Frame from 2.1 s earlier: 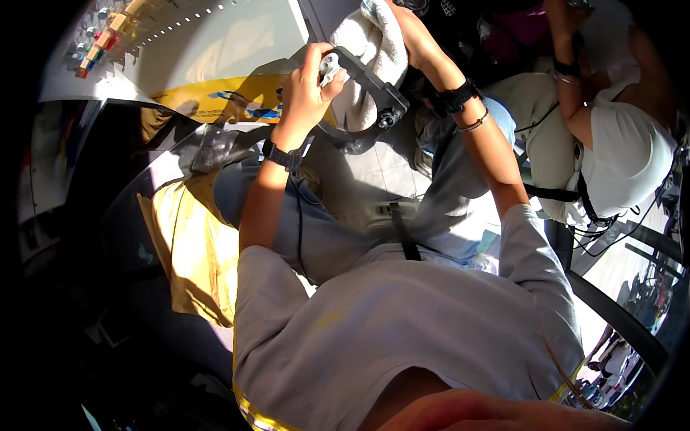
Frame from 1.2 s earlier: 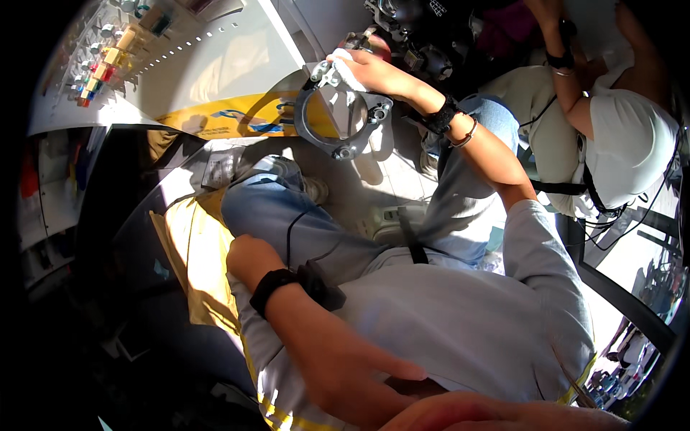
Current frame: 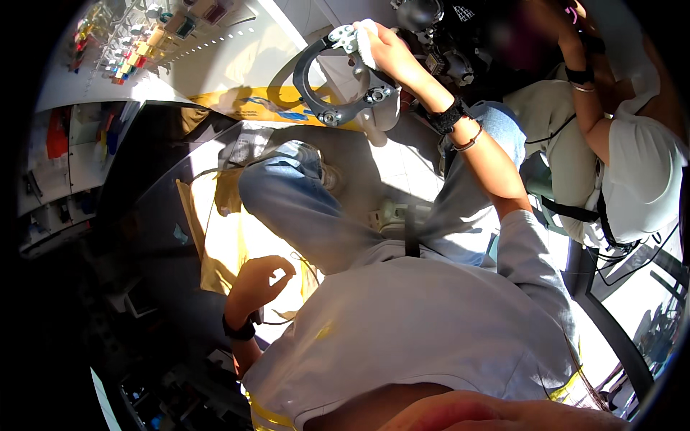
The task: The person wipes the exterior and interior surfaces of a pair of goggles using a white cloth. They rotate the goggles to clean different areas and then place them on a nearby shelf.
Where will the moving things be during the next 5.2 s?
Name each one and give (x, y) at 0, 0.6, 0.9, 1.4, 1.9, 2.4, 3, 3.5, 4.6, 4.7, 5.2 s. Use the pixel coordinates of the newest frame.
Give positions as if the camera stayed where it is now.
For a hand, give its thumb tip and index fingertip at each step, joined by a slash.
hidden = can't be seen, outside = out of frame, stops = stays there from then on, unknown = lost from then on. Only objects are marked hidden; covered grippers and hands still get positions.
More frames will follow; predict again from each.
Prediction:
black ring-shaped plastic frame (goggles): (343, 75) (343, 73) (338, 72) (338, 71) (338, 82) (332, 92) (333, 99) (316, 82) (322, 88) (322, 87) (330, 85)
white cloth: (367, 78) (370, 80) (368, 81) (368, 86) (365, 90) (364, 65) (357, 97) (372, 89) (360, 97) (363, 94) (366, 104)
left hand: (302, 299)/(301, 293) (332, 338)/(332, 337) (292, 231)/(292, 234) (315, 57)/(306, 71) (319, 66)/(318, 75) (325, 76)/(326, 77) (305, 73)/(313, 94) (293, 75)/(305, 84) (343, 100)/(329, 98) (341, 101)/(326, 100) (301, 97)/(306, 100)
right hand: (357, 26)/(351, 39) (361, 26)/(348, 31) (359, 31)/(347, 35) (364, 24)/(354, 34) (359, 31)/(354, 55) (363, 30)/(354, 42) (338, 66)/(336, 53) (352, 71)/(349, 52) (343, 64)/(349, 64) (344, 57)/(353, 60) (349, 39)/(340, 57)

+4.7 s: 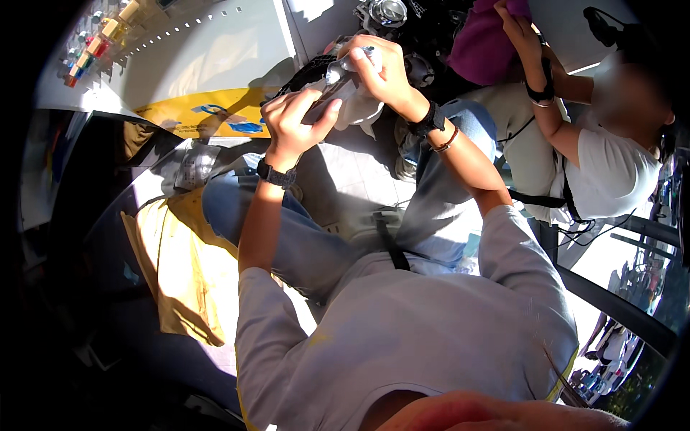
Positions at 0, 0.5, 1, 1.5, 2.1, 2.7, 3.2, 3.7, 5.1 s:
black ring-shaped plastic frame (goggles): (315, 84) (325, 82) (325, 94) (317, 96) (318, 70) (282, 74) (317, 107) (328, 112) (321, 97)
white cloth: (360, 93) (357, 105) (384, 75) (332, 68) (335, 95) (345, 111) (361, 63) (353, 74) (351, 65)
left hand: (335, 100)/(318, 98) (294, 93)/(294, 98) (273, 69)/(291, 94) (266, 71)/(284, 92) (301, 71)/(294, 56) (296, 96)/(294, 105) (283, 88)/(299, 117) (284, 76)/(307, 113) (320, 83)/(310, 110)
right hand: (346, 52)/(350, 58) (348, 36)/(330, 55) (389, 23)/(384, 13) (322, 61)/(331, 26) (340, 48)/(334, 46) (327, 82)/(330, 75) (397, 25)/(349, 32) (329, 60)/(330, 69) (338, 56)/(344, 47)

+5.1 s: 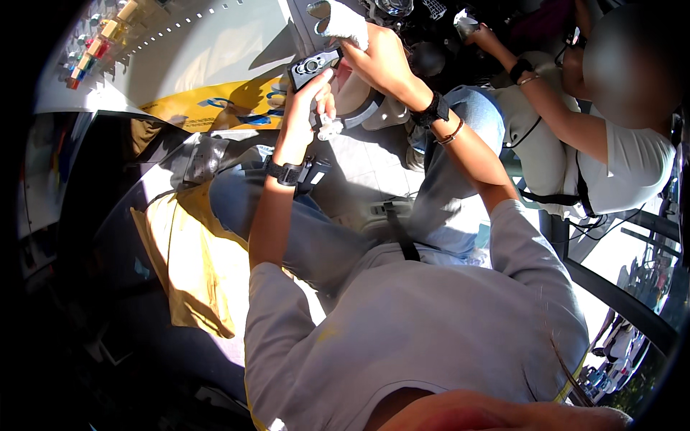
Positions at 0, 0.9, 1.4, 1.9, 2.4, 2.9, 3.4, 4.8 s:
black ring-shaped plastic frame (goggles): (327, 84) (332, 92) (337, 98) (353, 87) (345, 79) (320, 73) (338, 103) (349, 96)
white cloth: (356, 52) (351, 65) (349, 65) (390, 63) (384, 82) (375, 73) (325, 85) (394, 54)
left hand: (325, 71)/(315, 98) (351, 90)/(347, 98) (359, 95)/(357, 96) (349, 112)/(349, 109) (307, 88)/(280, 57) (306, 80)/(306, 83) (356, 101)/(346, 96) (314, 72)/(344, 89)
right hand: (343, 43)/(348, 34) (334, 79)/(328, 51) (316, 67)/(332, 67) outside (372, 52)/(368, 62) (381, 19)/(351, 21) (317, 87)/(326, 65) (401, 49)/(378, 34)

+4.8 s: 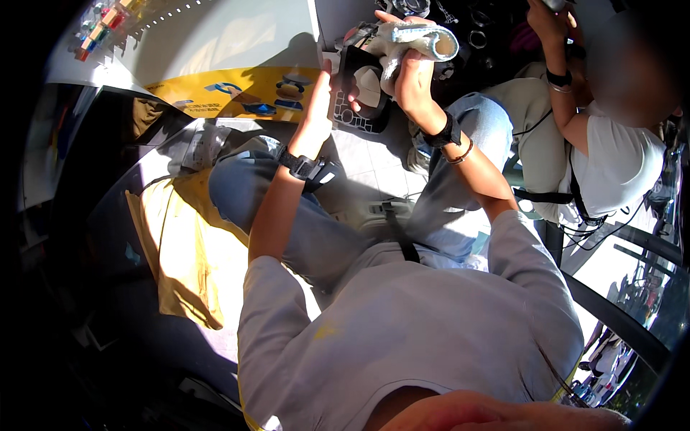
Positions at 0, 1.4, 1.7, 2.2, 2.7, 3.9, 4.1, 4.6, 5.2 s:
black ring-shaped plastic frame (goggles): (359, 88) (355, 93) (368, 83) (346, 79) (349, 66) (330, 80) (337, 66) (356, 94) (323, 87)
white cloth: (410, 48) (346, 65) (394, 43) (363, 71) (396, 76) (346, 72) (375, 77) (402, 41) (364, 93)
left hand: (326, 63)/(354, 81) (365, 116)/(363, 78) (360, 120)/(362, 77) (359, 101)/(354, 66) (363, 117)/(365, 78) (317, 69)/(334, 72) (316, 80)/(321, 84) (303, 59)/(330, 84) (279, 71)/(308, 93)
right hand: (418, 44)/(396, 28) (347, 79)/(341, 62) (392, 27)/(385, 20) (367, 83)/(350, 63) (410, 17)/(384, 29) (334, 69)/(331, 57) (365, 38)/(366, 33) (407, 13)/outside (347, 75)/(350, 58)

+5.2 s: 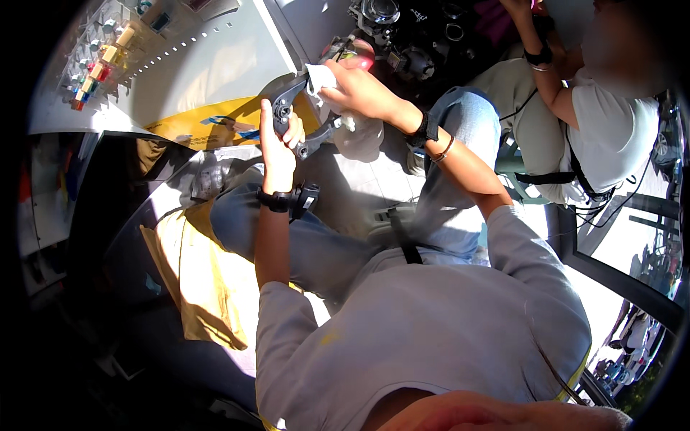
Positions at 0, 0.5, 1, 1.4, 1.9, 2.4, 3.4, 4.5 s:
black ring-shaped plastic frame (goggles): (304, 110) (314, 64) (290, 82) (298, 86) (318, 87) (314, 92) (310, 85) (307, 89)
white cloth: (345, 108) (344, 101) (336, 101) (371, 66) (362, 84) (379, 65) (345, 99) (365, 90)
left hand: (260, 102)/(290, 117) (286, 117)/(290, 77) (304, 103)/(301, 115) (313, 105)/(304, 121) (328, 113)/(323, 126) (314, 118)/(304, 129) (328, 104)/(318, 115) (321, 107)/(317, 112)
right hand: (326, 94)/(327, 76) (334, 64)/(326, 66) (317, 77)/(325, 68) (385, 33)/(367, 30) (373, 29)/(368, 12) (388, 20)/(376, 18) (345, 66)/(334, 50) (363, 50)/(343, 53)

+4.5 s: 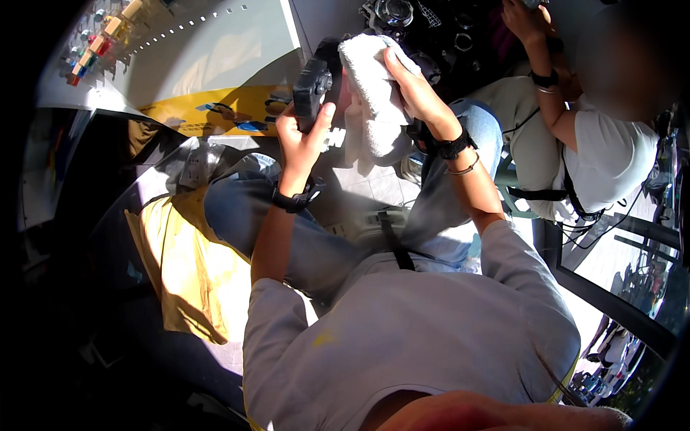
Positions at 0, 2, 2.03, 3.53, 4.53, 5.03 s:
black ring-shaped plastic frame (goggles): (317, 86) (309, 85) (308, 86) (324, 108) stops
white cloth: (377, 95) (382, 118) (383, 118) (382, 88) (381, 72) (375, 83)
left hand: (330, 107)/(325, 111) (351, 130)/(320, 114) (350, 128)/(319, 114) (302, 94)/(333, 110) (288, 91)/(305, 111) (275, 86)/(306, 107)
right hand: (382, 53)/(359, 53) (343, 145)/(362, 105) (343, 146)/(362, 106) (380, 77)/(378, 64) (368, 66)/(366, 66) (354, 92)/(357, 80)

